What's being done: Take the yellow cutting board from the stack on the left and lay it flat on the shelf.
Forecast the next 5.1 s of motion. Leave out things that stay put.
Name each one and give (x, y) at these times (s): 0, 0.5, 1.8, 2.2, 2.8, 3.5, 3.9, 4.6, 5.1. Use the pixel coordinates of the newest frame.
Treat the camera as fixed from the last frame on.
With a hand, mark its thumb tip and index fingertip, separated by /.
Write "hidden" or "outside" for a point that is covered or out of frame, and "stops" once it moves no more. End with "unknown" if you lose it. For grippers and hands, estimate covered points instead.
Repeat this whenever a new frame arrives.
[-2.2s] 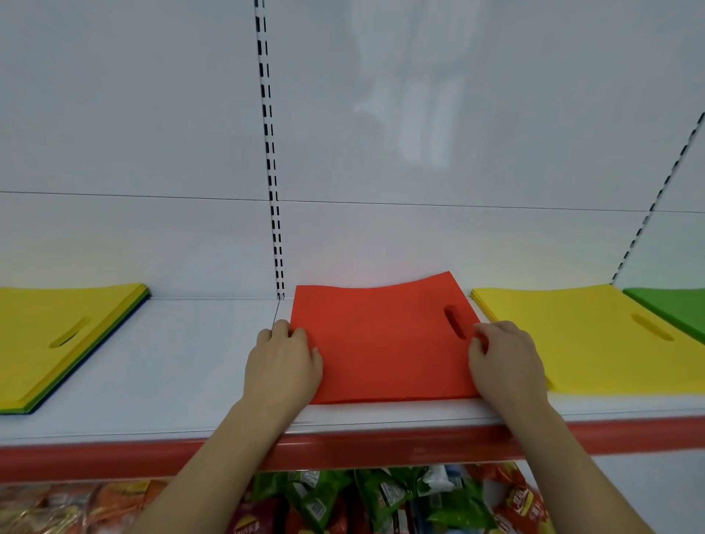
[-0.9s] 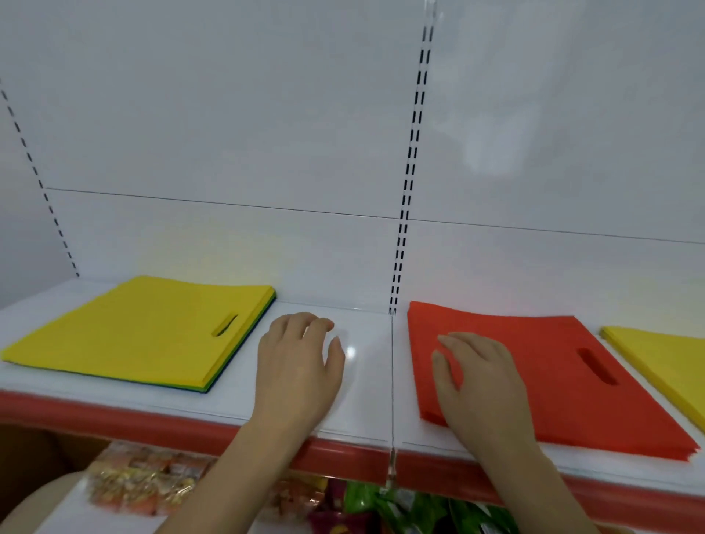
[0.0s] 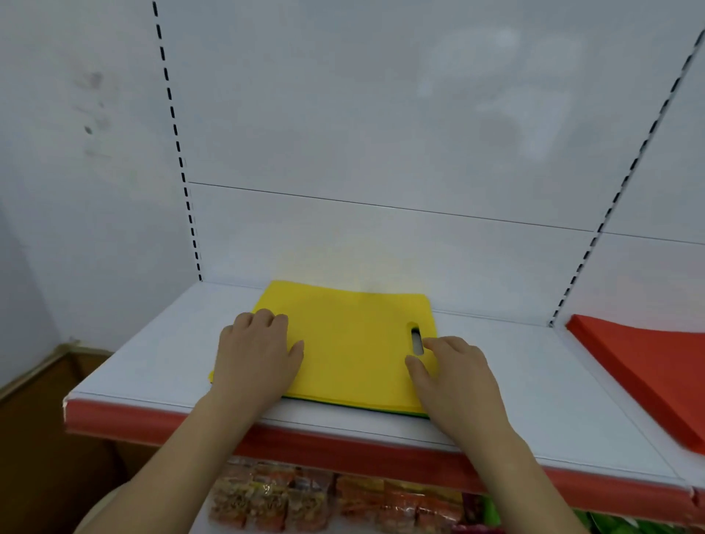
yellow cutting board: (336, 344) (345, 344) (427, 329) (586, 346) outside outside outside outside outside
left hand: (297, 349)/(274, 337) (284, 338)/(252, 332) (325, 322)/(341, 298) (448, 347)/(446, 305) outside outside outside outside outside
right hand: (412, 353)/(424, 334) (413, 361)/(429, 346) (544, 368)/(534, 345) outside outside outside outside outside outside

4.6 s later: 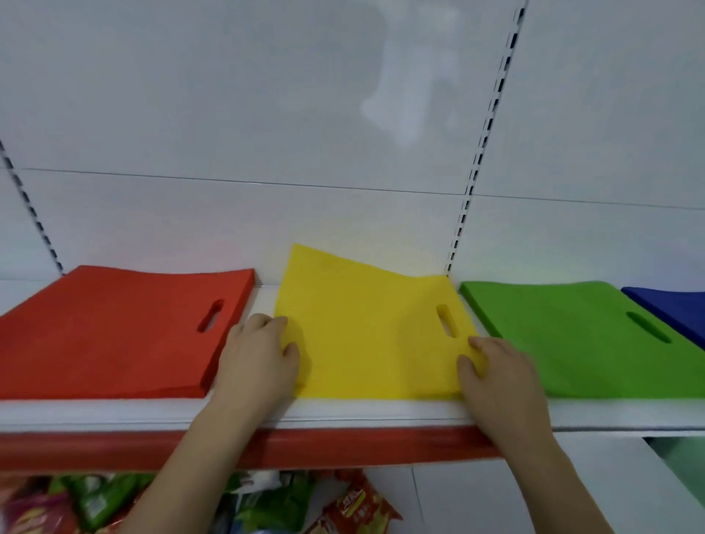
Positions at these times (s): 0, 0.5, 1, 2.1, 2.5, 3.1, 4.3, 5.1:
yellow cutting board: (372, 335) (374, 335) (375, 337) (347, 322) stops
left hand: (285, 345)/(279, 320) (292, 348)/(280, 353) (301, 347)/(287, 336) outside outside outside outside outside
right hand: (464, 361)/(473, 343) (466, 355)/(473, 342) (461, 358)/(471, 352) outside outside outside outside outside

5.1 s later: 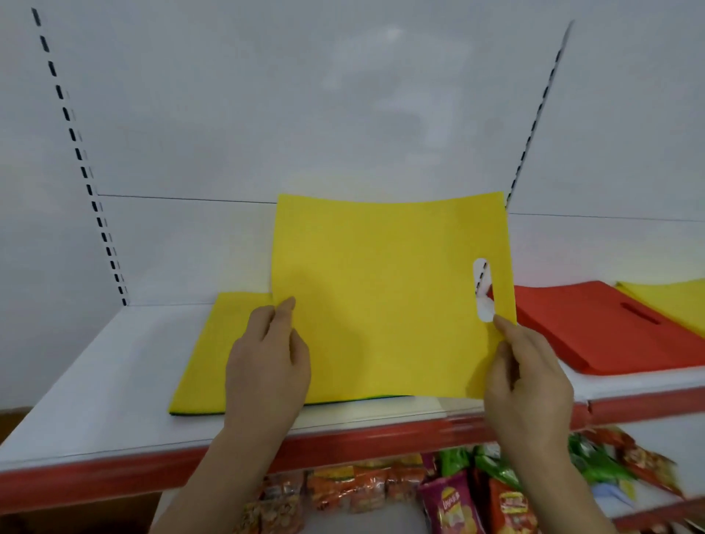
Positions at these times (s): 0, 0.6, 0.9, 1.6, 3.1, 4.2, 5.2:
yellow cutting board: (391, 297) outside outside outside outside outside outside
left hand: (290, 334)/(290, 301) (532, 359)/(526, 317) (683, 389)/(682, 350) outside (699, 335)/outside outside (643, 466)/(598, 437)
right hand: (505, 346)/(496, 317) outside outside outside outside outside (678, 400)/(659, 357)

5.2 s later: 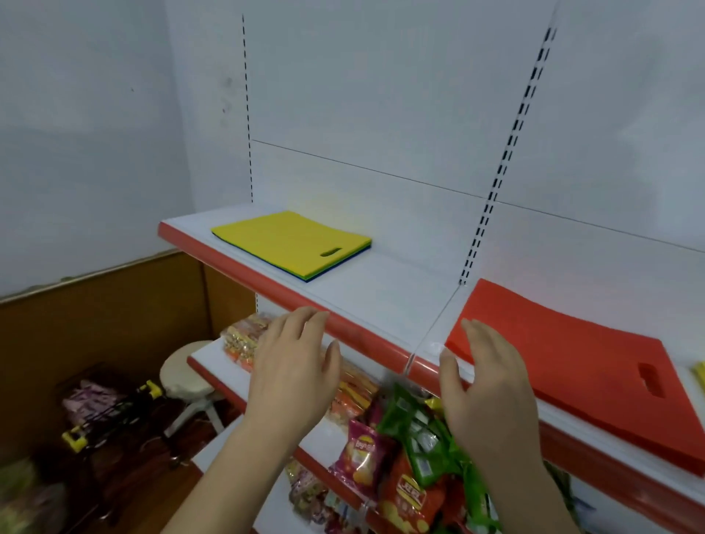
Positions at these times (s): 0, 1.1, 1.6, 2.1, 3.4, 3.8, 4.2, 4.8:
yellow cutting board: (292, 241) (292, 241) (295, 249) (295, 243) (522, 360) outside outside outside
left hand: (334, 342)/(324, 313) (254, 228)/(249, 220) (259, 231)/(247, 227) (243, 233)/(243, 239) (399, 314)/(422, 272) (610, 500)/(662, 444) outside outside
right hand: (444, 360)/(464, 326) (312, 237)/(332, 229) (312, 253)/(335, 259) (323, 256)/(319, 263) outside unknown

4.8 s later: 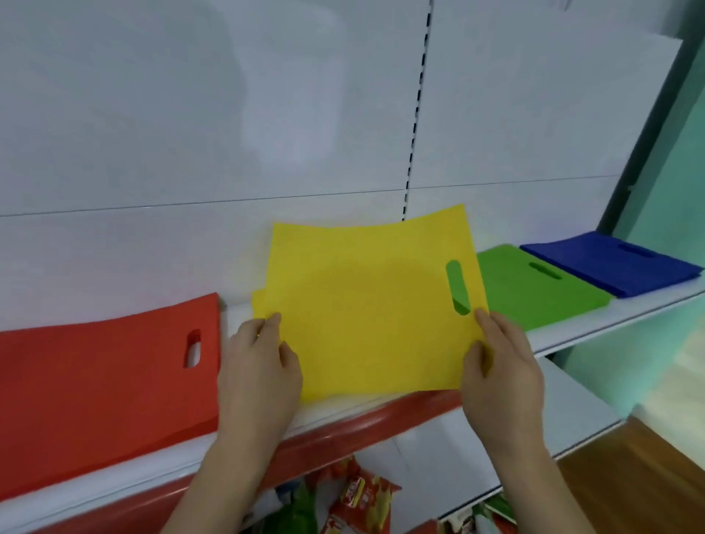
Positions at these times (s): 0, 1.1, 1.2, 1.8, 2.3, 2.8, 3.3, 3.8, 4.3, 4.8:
yellow cutting board: (372, 307) (366, 324) (366, 324) (377, 333) stops
left hand: (279, 347)/(272, 314) (295, 353)/(278, 355) (293, 352)/(279, 359) (272, 370)/(245, 339) outside unknown
right hand: (477, 344)/(479, 313) (430, 316)/(434, 316) (428, 316)/(432, 316) (400, 323)/(400, 298) (216, 434)/(232, 376) outside outside outside outside outside

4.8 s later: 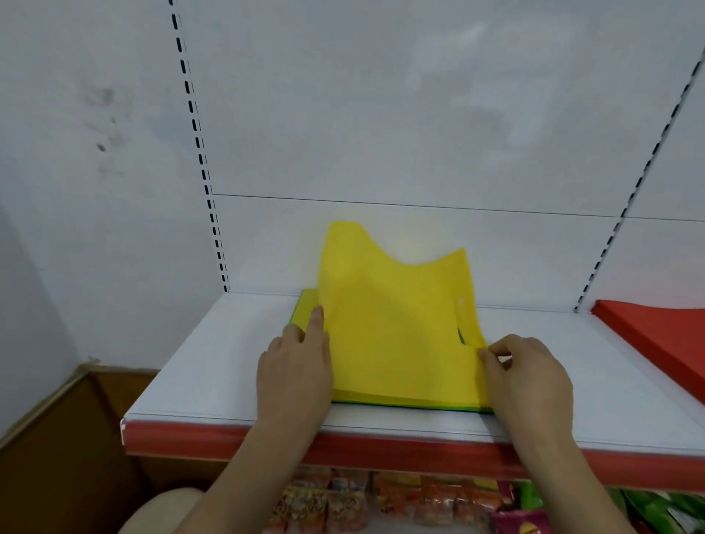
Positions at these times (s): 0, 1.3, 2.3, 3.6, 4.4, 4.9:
yellow cutting board: (397, 325) outside outside outside outside outside
left hand: (322, 336)/(314, 305) outside outside outside outside outside
right hand: (488, 347)/(492, 358) outside outside outside outside outside

